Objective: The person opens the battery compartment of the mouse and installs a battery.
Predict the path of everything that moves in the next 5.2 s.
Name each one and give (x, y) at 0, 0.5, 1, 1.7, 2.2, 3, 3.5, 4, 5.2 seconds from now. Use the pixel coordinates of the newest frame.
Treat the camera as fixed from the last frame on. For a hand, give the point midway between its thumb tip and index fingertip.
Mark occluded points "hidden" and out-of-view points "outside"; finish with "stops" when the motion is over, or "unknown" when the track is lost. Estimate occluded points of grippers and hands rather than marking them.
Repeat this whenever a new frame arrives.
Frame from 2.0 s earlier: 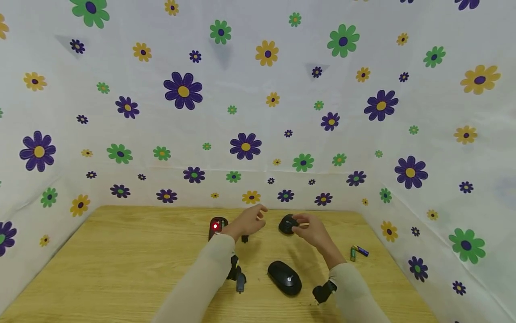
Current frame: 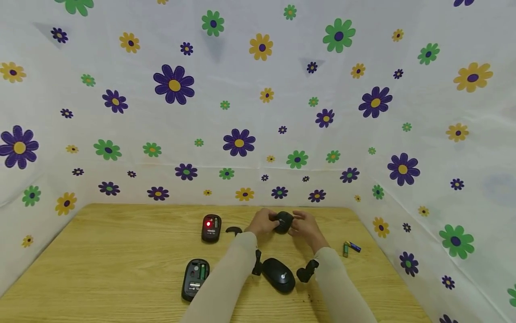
small black wireless mouse: (282, 223) (283, 221) (280, 214) (275, 220) (274, 225) (272, 228) (272, 227) (269, 232) (266, 242)
left hand: (280, 217) (280, 215) (277, 211) (273, 214) (271, 218) (268, 218) (267, 218) (266, 221) (262, 230)
right hand: (294, 216) (293, 214) (289, 212) (283, 216) (281, 221) (276, 224) (276, 223) (275, 223) (269, 229)

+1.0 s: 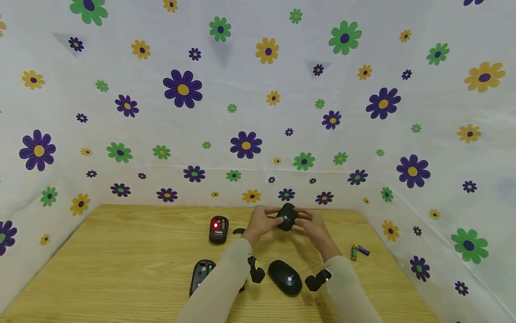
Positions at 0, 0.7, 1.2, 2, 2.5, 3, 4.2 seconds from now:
small black wireless mouse: (286, 216) (282, 221) (280, 226) (279, 229) (278, 228) (276, 233) (272, 244)
left hand: (284, 213) (279, 215) (277, 220) (275, 220) (274, 220) (272, 223) (269, 232)
right hand: (296, 214) (290, 218) (288, 223) (283, 226) (283, 224) (281, 224) (276, 231)

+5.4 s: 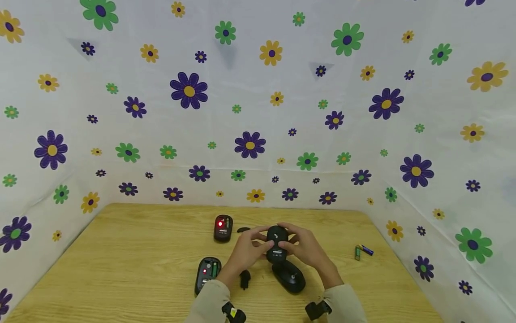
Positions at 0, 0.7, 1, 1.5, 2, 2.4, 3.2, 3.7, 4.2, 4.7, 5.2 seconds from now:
right hand: (279, 232) (278, 232) (278, 232) (279, 233) (280, 233) (280, 233) (279, 230) (278, 229) (280, 226) (281, 223) (285, 219)

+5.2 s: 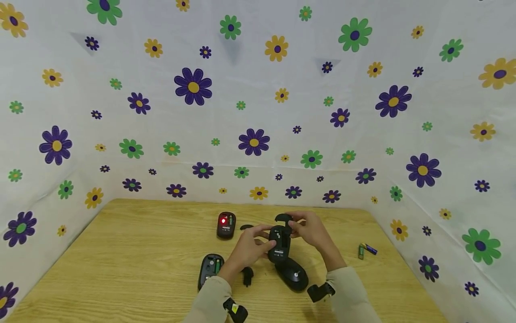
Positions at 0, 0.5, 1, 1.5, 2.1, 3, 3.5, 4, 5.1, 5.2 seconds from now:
black battery cover: (285, 219) (297, 220) (303, 226) (310, 228) (312, 230) stops
right hand: (289, 217) (299, 218) (304, 222) (311, 224) (315, 227) (313, 226) (312, 226) (312, 226) (321, 226) (323, 227)

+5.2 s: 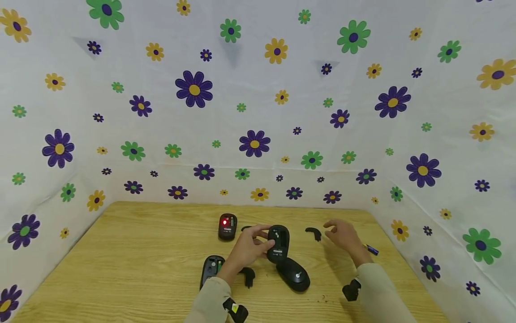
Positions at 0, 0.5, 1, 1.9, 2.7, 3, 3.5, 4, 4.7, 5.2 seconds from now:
green AA battery: (362, 253) (362, 253) (362, 253) (362, 253) (359, 252) (357, 252) (355, 252) (353, 252) (349, 252) (347, 252)
right hand: (324, 228) (343, 233) (353, 238) (358, 242) (355, 242) (353, 243) (353, 244) (351, 243) (347, 242) (344, 243)

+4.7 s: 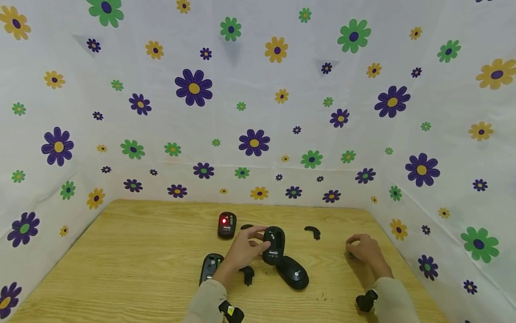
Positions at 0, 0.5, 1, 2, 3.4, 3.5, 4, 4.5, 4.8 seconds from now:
green AA battery: (348, 251) (346, 250) (342, 245) (326, 238) (303, 231) (301, 231) (293, 232) (289, 231) (286, 231)
right hand: (345, 241) (343, 241) (338, 236) (322, 230) (299, 225) (298, 224) (291, 225) (286, 224) (284, 225)

